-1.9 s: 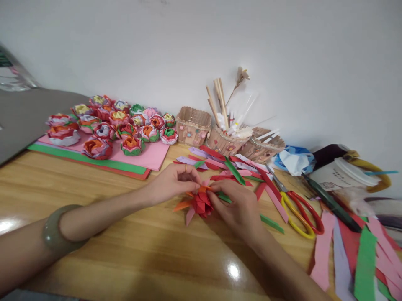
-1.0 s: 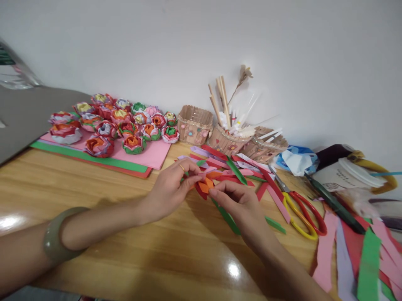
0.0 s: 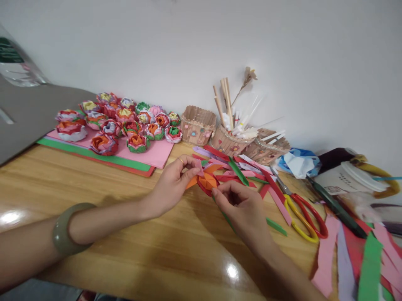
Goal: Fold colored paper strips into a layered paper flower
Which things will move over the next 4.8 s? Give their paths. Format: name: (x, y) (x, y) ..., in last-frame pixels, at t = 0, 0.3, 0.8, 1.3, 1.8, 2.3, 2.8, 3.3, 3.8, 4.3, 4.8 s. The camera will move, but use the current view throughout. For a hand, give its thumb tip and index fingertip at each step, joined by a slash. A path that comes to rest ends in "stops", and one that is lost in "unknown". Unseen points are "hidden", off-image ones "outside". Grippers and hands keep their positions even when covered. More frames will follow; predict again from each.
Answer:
layered red, orange and pink paper flower: (207, 182) (207, 180) (208, 199) (211, 199) (209, 197) (209, 199) (204, 209) (204, 211) (202, 213) (203, 205) (203, 205)
left hand: (200, 167)/(199, 170) (204, 167)/(200, 170) (205, 182)/(204, 182) (210, 187)/(212, 185) (209, 188)/(211, 190) (208, 189)/(207, 195) (212, 191)/(205, 194) (211, 194)/(204, 190) (206, 195)/(202, 192) (206, 191)/(206, 188) (203, 193)/(200, 194)
right hand: (213, 188)/(215, 200) (232, 184)/(233, 197) (215, 189)/(210, 187) (218, 191)/(215, 184) (217, 191)/(215, 190) (217, 193)/(216, 195) (211, 196)/(218, 200) (208, 195)/(211, 195) (205, 194)/(207, 199) (214, 192)/(209, 195) (210, 194)/(208, 200)

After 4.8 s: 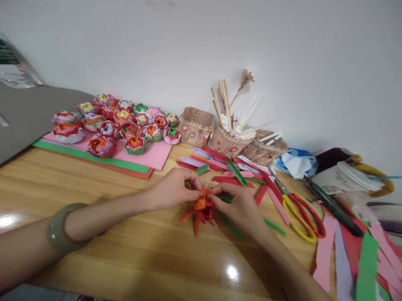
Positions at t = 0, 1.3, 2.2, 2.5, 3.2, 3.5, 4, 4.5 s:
layered red, orange and pink paper flower: (202, 207) (206, 192) (207, 184) (205, 183) (203, 201) (203, 199) (202, 200) (202, 197)
left hand: (202, 194)/(199, 195) (207, 181)/(204, 187) (201, 169)/(198, 174) (201, 166)/(196, 171) (214, 190)/(205, 185) (213, 191)/(207, 183) (213, 192)/(206, 183) (211, 194)/(211, 191)
right hand: (209, 195)/(207, 201) (213, 190)/(219, 199) (213, 193)/(220, 201) (235, 175)/(232, 172) (211, 191)/(212, 188) (213, 192)/(214, 191) (214, 194)/(215, 197) (218, 197)/(212, 205)

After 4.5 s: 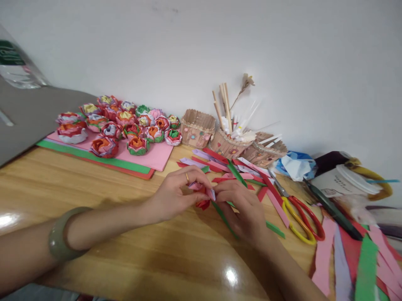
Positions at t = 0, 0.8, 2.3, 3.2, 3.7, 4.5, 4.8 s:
layered red, orange and pink paper flower: (203, 198) (203, 199) (203, 206) (209, 188) (208, 192) (211, 190) (210, 201)
left hand: (211, 195)/(212, 192) (211, 196)/(208, 196) (208, 192)/(201, 193) (205, 179)/(203, 180) (204, 181)/(201, 187) (206, 173)/(201, 178) (206, 184)/(208, 186)
right hand: (218, 198)/(212, 206) (218, 198)/(214, 206) (209, 194)/(208, 197) (223, 185)/(221, 193) (214, 191)/(221, 201) (229, 176)/(222, 178) (217, 184)/(214, 188)

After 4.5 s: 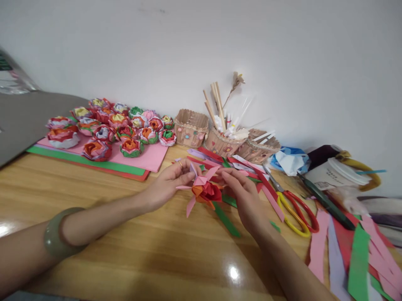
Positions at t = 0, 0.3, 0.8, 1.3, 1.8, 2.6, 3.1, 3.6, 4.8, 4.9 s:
layered red, orange and pink paper flower: (205, 188) (205, 199) (203, 204) (205, 201) (204, 200) (204, 201) (203, 201) (202, 202) (200, 208) (201, 209)
left hand: (199, 172)/(195, 177) (200, 182)/(203, 184) (205, 193)/(205, 187) (201, 189)/(202, 188) (200, 189)/(201, 189) (201, 190)/(201, 191) (203, 190)/(202, 189) (202, 190)/(201, 193) (199, 191)/(199, 192) (201, 194)/(199, 192)
right hand: (222, 174)/(216, 176) (211, 183)/(208, 186) (206, 190)/(205, 187) (208, 191)/(208, 189) (208, 191)/(207, 188) (207, 191)/(207, 190) (208, 196)/(205, 199) (207, 194)/(205, 198) stops

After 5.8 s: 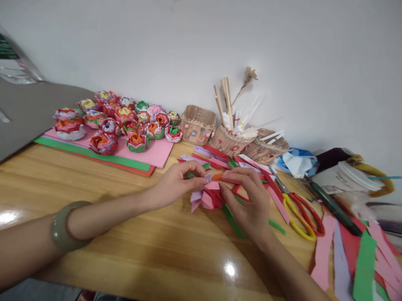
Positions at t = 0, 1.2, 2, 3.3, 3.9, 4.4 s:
layered red, orange and pink paper flower: (210, 193) (206, 184) (210, 197) (213, 200) stops
left hand: (210, 180)/(204, 183) (196, 168)/(197, 173) (211, 186)/(209, 175) (211, 193)/(219, 189) (210, 192)/(218, 191) (215, 198)/(212, 196)
right hand: (224, 183)/(221, 181) (212, 187)/(214, 197) (217, 185)/(212, 179) (223, 197)/(220, 193) stops

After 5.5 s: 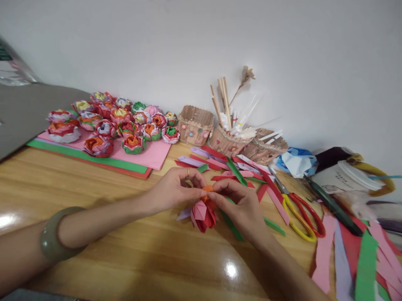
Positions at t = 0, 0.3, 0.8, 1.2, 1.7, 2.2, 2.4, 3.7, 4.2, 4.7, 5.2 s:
layered red, orange and pink paper flower: (203, 211) (200, 209) (202, 206) (200, 208) (206, 199) (206, 192) (205, 188) (215, 188) (211, 198) (206, 196) (206, 195)
left hand: (208, 194)/(204, 191) (202, 190)/(206, 192) (203, 191)/(202, 188) (202, 195)/(198, 192) (205, 184)/(205, 187) (203, 183)/(208, 184) (200, 177)/(200, 182) (209, 180)/(201, 183) (207, 186)/(203, 184) (207, 189)/(206, 188) (205, 189)/(207, 191)
right hand: (208, 193)/(211, 195) (213, 194)/(207, 195) (210, 190)/(209, 196) (211, 195)/(208, 200) (224, 188)/(221, 188) (212, 188)/(213, 202) (210, 187)/(211, 201) (208, 194)/(210, 189) (217, 184)/(215, 185) (215, 194)/(211, 190) (215, 194)/(211, 191)

